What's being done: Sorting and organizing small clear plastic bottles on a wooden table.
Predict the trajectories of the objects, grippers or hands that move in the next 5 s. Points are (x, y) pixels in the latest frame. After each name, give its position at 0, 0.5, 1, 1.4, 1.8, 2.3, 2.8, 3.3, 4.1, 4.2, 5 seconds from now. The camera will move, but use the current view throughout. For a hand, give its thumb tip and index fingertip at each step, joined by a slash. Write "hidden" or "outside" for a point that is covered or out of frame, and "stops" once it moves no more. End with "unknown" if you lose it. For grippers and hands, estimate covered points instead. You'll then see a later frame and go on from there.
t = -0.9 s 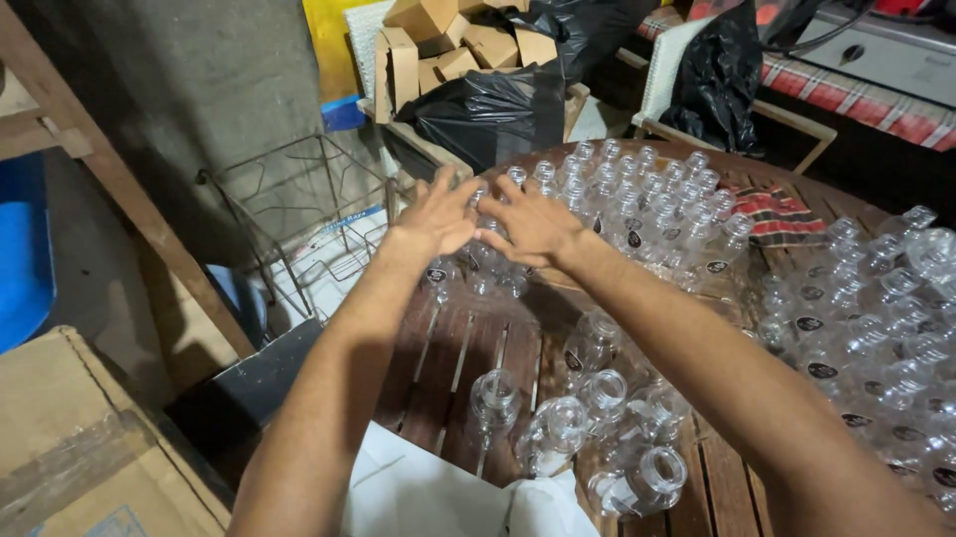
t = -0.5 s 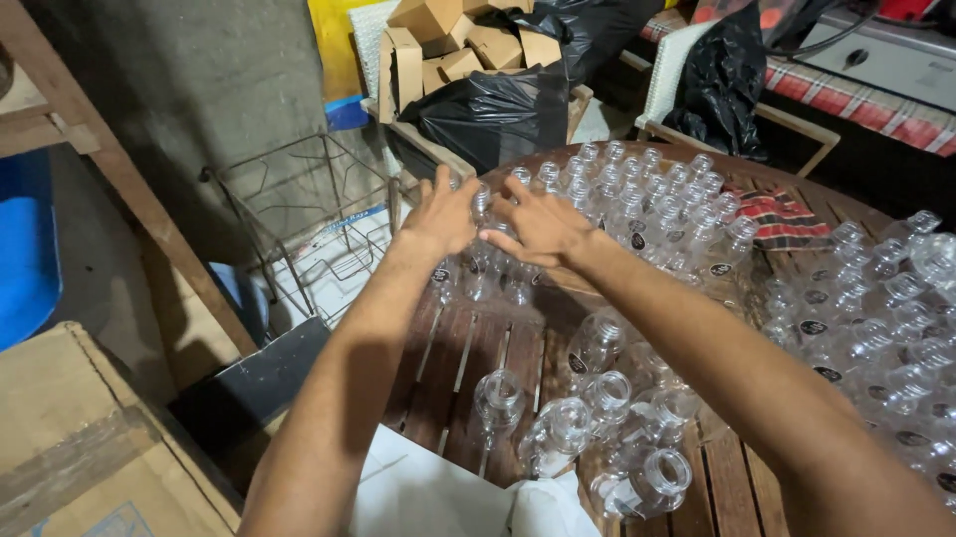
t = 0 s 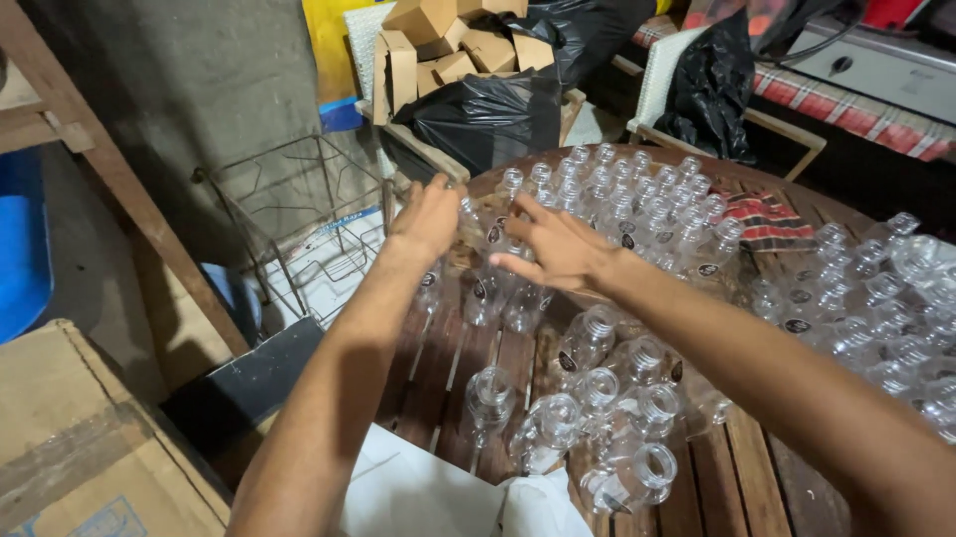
small clear plastic bottle: (469, 227) (487, 238) (541, 290) (543, 299) (544, 309) (525, 321) (536, 344) stops
small clear plastic bottle: (526, 298) (574, 286) (625, 292) (633, 304) (591, 337) stops
small clear plastic bottle: hidden hidden hidden hidden hidden hidden (517, 268) (521, 284) (543, 257) (549, 263) (558, 254)
left hand: (445, 226)/(463, 205) (439, 221)/(458, 214) (510, 270)/(522, 258) (510, 282)/(523, 268) (509, 295)/(531, 273) (499, 299)/(516, 279) (489, 304)/(492, 301) (498, 309)/(488, 308) (497, 307)/(497, 294) (497, 316)/(496, 299) (476, 310)/(479, 273)
right hand: (495, 265)/(515, 247) (559, 284)/(580, 266) (611, 297)/(634, 287) (614, 300)/(624, 281) (602, 273)/(616, 244) (533, 316)/(525, 271) (527, 324)/(524, 293) (515, 328)/(504, 273) (548, 284)/(535, 255) (558, 294)/(545, 267) (553, 292)/(549, 252)

